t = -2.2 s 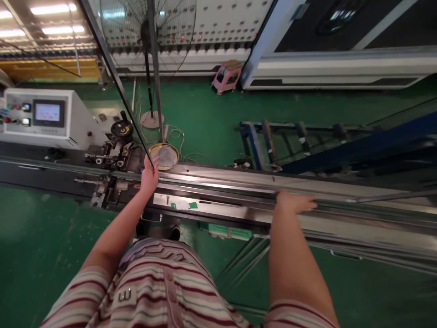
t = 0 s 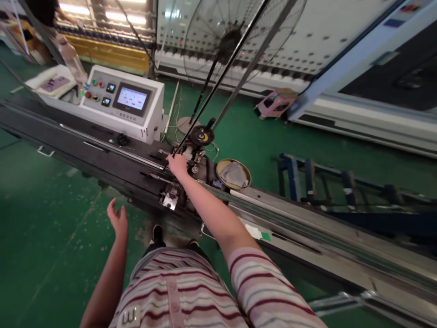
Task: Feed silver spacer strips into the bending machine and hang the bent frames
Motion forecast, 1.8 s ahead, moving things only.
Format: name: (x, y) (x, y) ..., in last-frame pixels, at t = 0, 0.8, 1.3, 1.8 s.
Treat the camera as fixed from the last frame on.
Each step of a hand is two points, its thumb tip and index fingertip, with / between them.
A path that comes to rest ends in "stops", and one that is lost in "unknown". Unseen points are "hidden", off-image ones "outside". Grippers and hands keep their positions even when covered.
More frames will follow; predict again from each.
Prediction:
bent silver spacer frame: (205, 103) (312, 205) (73, 290) outside
left hand: (123, 207)/(115, 200) (145, 294)/(122, 280) outside outside
right hand: (170, 156)/(167, 159) (240, 269)/(229, 268) outside/(214, 327) outside/(270, 327)

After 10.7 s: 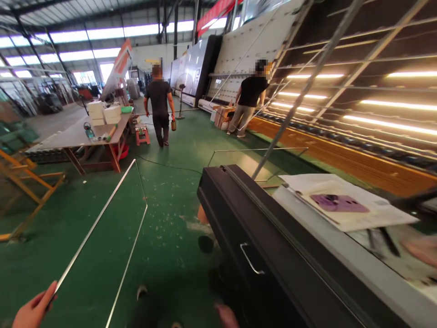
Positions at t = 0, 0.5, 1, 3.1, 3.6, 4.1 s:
bent silver spacer frame: hidden (138, 172) (168, 146) (189, 126) stops

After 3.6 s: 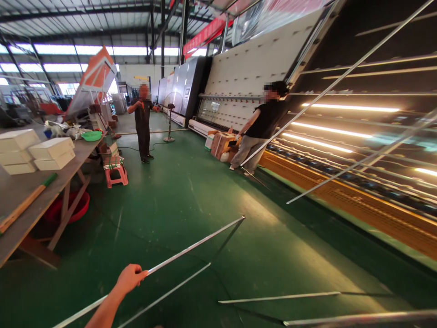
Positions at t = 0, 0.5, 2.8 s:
bent silver spacer frame: (179, 254) (180, 258) (192, 263)
left hand: (147, 270)/(143, 280) (147, 274)/(145, 282) (130, 288)/(121, 292)

